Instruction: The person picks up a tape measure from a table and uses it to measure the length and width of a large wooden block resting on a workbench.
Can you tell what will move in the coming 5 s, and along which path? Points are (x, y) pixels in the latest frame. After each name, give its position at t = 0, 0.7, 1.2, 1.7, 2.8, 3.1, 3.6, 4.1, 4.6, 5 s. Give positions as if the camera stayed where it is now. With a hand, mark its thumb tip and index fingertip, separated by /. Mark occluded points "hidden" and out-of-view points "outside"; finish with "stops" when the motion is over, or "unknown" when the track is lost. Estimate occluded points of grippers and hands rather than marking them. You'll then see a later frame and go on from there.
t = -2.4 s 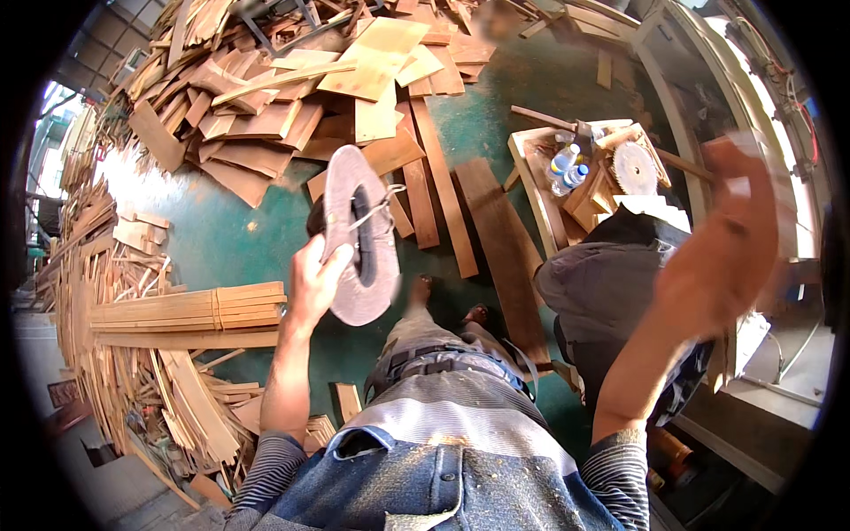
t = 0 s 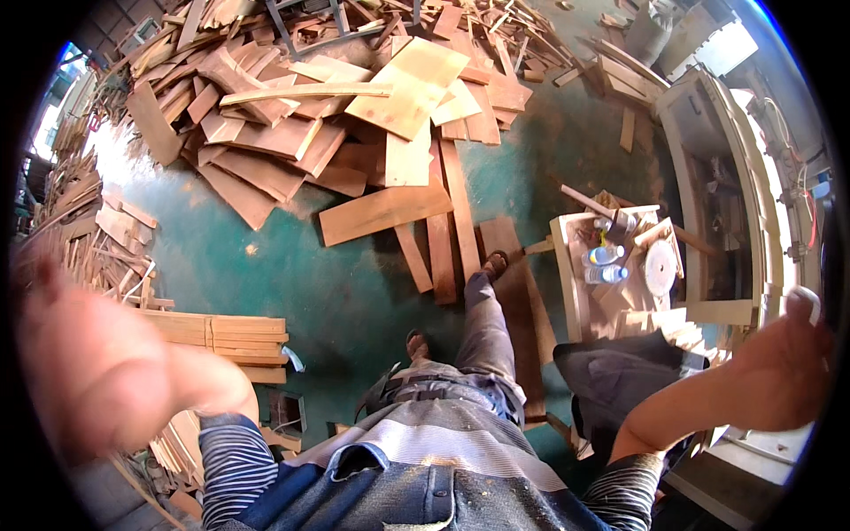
left hand: (116, 301)/(107, 226) (461, 254)/(449, 257) (500, 116)/(490, 125) (540, 54)/(530, 67) (591, 44)/(587, 52) (579, 7)/(578, 9) (583, 17)/(580, 18) (581, 22)/(581, 22) (589, 27)/(586, 28) (580, 63)/(577, 65)
right hand: (802, 286)/(802, 256) (590, 184)/(586, 180) (568, 184)/(562, 193) (602, 153)/(601, 157) (642, 80)/(641, 82) (642, 84)/(641, 86) (641, 67)/(640, 69) (640, 70)/(640, 73) (653, 78)/(654, 82) (641, 70)/(640, 73)

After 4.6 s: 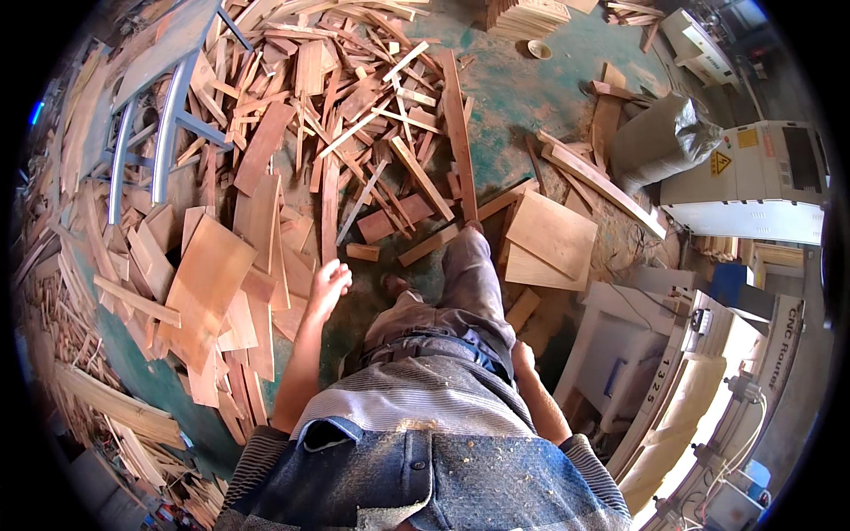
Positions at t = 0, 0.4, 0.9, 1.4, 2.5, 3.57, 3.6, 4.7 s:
left hand: (347, 273)/(344, 270) (316, 348)/(314, 345) (318, 323)/(317, 326) (359, 276)/(353, 281) (446, 181)/(441, 189) (352, 204)/(354, 210) (354, 185)/(355, 190) (478, 92)/(474, 97)
right hand: (507, 345)/(509, 348) (504, 304)/(504, 305) (513, 310)/(514, 307) (512, 370)/(511, 370) (566, 256)/(565, 259) (597, 252)/(597, 256) (598, 259)/(597, 263) (586, 126)/(584, 128)

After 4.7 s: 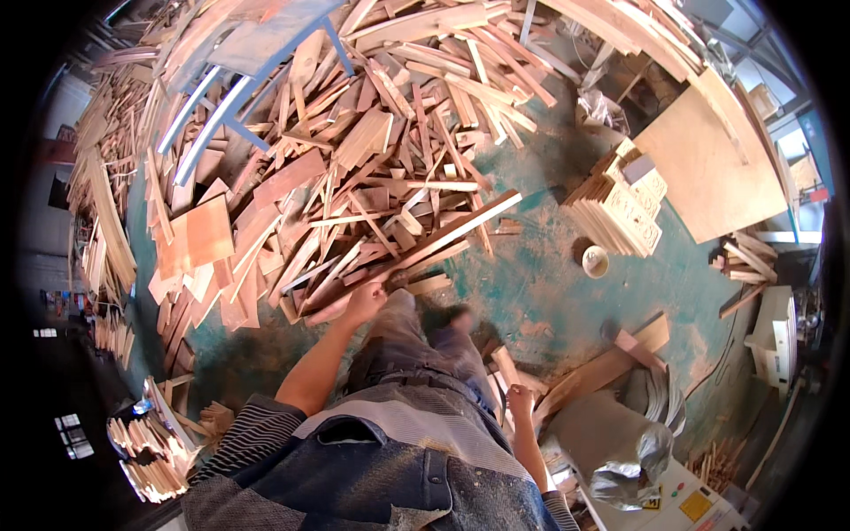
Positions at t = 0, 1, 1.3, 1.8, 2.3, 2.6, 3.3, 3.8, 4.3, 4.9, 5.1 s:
left hand: (381, 299)/(374, 300) (388, 296)/(383, 296) (418, 248)/(411, 252) (438, 240)/(426, 240) (452, 246)/(449, 248) (441, 217)/(435, 220) (355, 77)/(347, 82) (327, 26)/(309, 37) (324, 14)/(304, 24) (337, 19)/(320, 29) (334, 18)/(319, 28)
right hand: (509, 390)/(508, 388) (545, 335)/(544, 333) (553, 317)/(554, 319) (591, 251)/(592, 256) (576, 163)/(573, 163) (561, 153)/(559, 152) (472, 19)/(470, 21) outside outside outside outside

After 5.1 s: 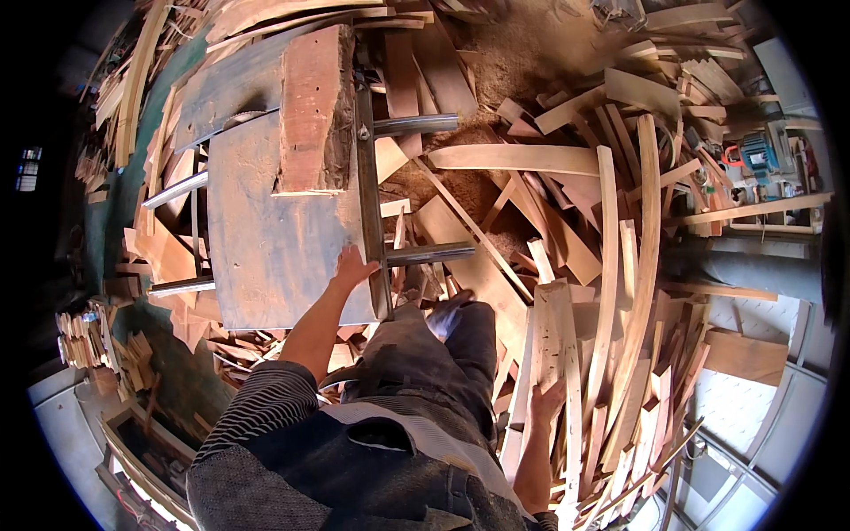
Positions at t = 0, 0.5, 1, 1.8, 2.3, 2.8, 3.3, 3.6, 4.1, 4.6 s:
left hand: (377, 266)/(357, 248) (373, 226)/(347, 215) (371, 235)/(342, 222) (362, 241)/(335, 226) (376, 236)/(342, 224) (385, 236)/(356, 228) (373, 230)/(360, 228) (383, 217)/(356, 212) (396, 205)/(376, 215) (542, 317)/(551, 348)
right hand: (536, 388)/(564, 378) (535, 394)/(560, 382) (548, 392)/(554, 384) (555, 377)/(554, 386) (557, 368)/(565, 366) (561, 159)/(562, 151) (519, 151)/(516, 147) (470, 122)/(463, 121) (396, 160)/(387, 165) (428, 257)/(419, 270)

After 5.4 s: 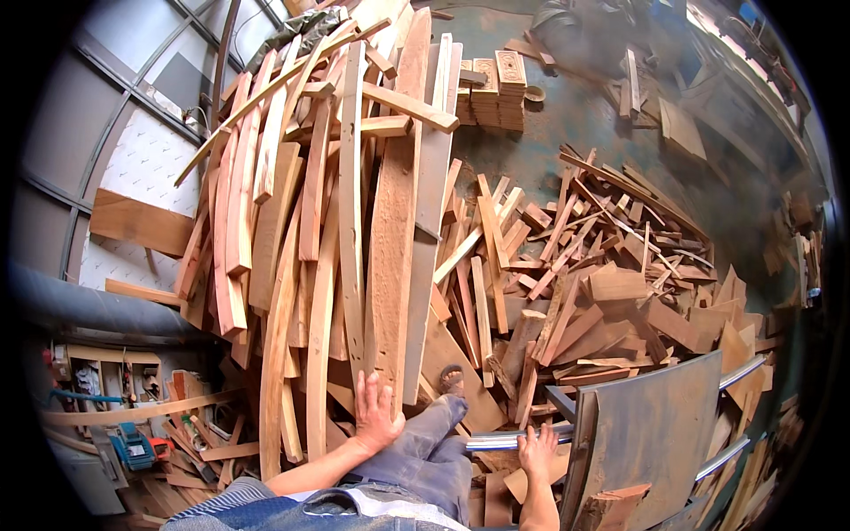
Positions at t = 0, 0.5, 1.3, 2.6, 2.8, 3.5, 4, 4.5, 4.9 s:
left hand: (399, 413)/(388, 390) (399, 415)/(390, 393) (411, 406)/(394, 377) (407, 234)/(391, 213) (408, 241)/(391, 220) (398, 261)/(386, 252) (504, 156)/(493, 162) (532, 61)/(530, 60) (582, 54)/(580, 54)
right hand: (520, 438)/(532, 427) (518, 436)/(531, 426) (579, 415)/(584, 410) (636, 340)/(635, 342) (643, 267)/(639, 268) (596, 169)/(598, 176) (608, 114)/(608, 119) (628, 137)/(630, 143) (594, 124)/(592, 130)

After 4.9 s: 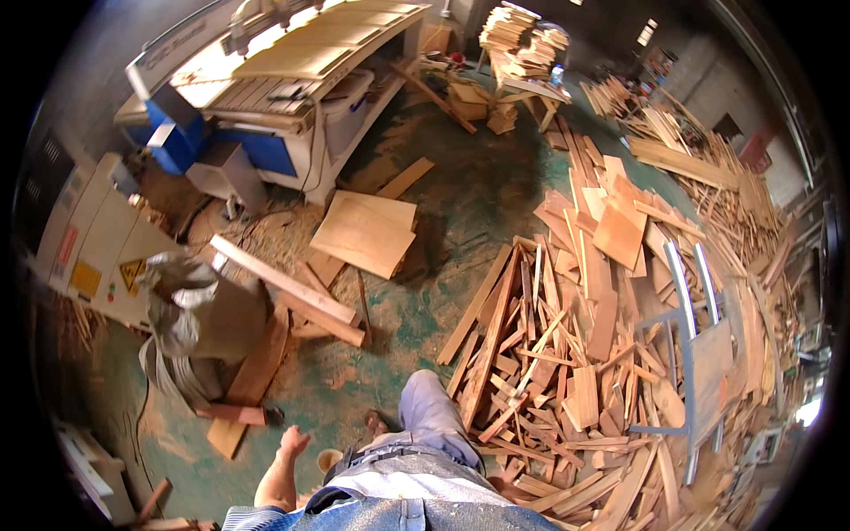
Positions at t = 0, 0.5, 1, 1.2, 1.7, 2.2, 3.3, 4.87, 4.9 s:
yellow tape measure: hidden hidden hidden hidden (533, 85) (533, 85) (532, 89) (574, 81) (574, 83)
left hand: (307, 437)/(299, 433) (376, 301)/(370, 309) (398, 237)/(392, 241) (394, 205)/(387, 210) (446, 140)/(440, 140) (488, 111)/(483, 110) (533, 95)/(530, 93) (571, 85)/(569, 89) (571, 86)/(570, 90)
right hand: (481, 463)/(488, 464) (504, 328)/(506, 331) (504, 261)/(505, 264) (503, 305)/(506, 312) (512, 205)/(513, 209) (564, 151)/(564, 152) (558, 108)/(558, 116) (570, 81)/(577, 83) (570, 83)/(577, 84)

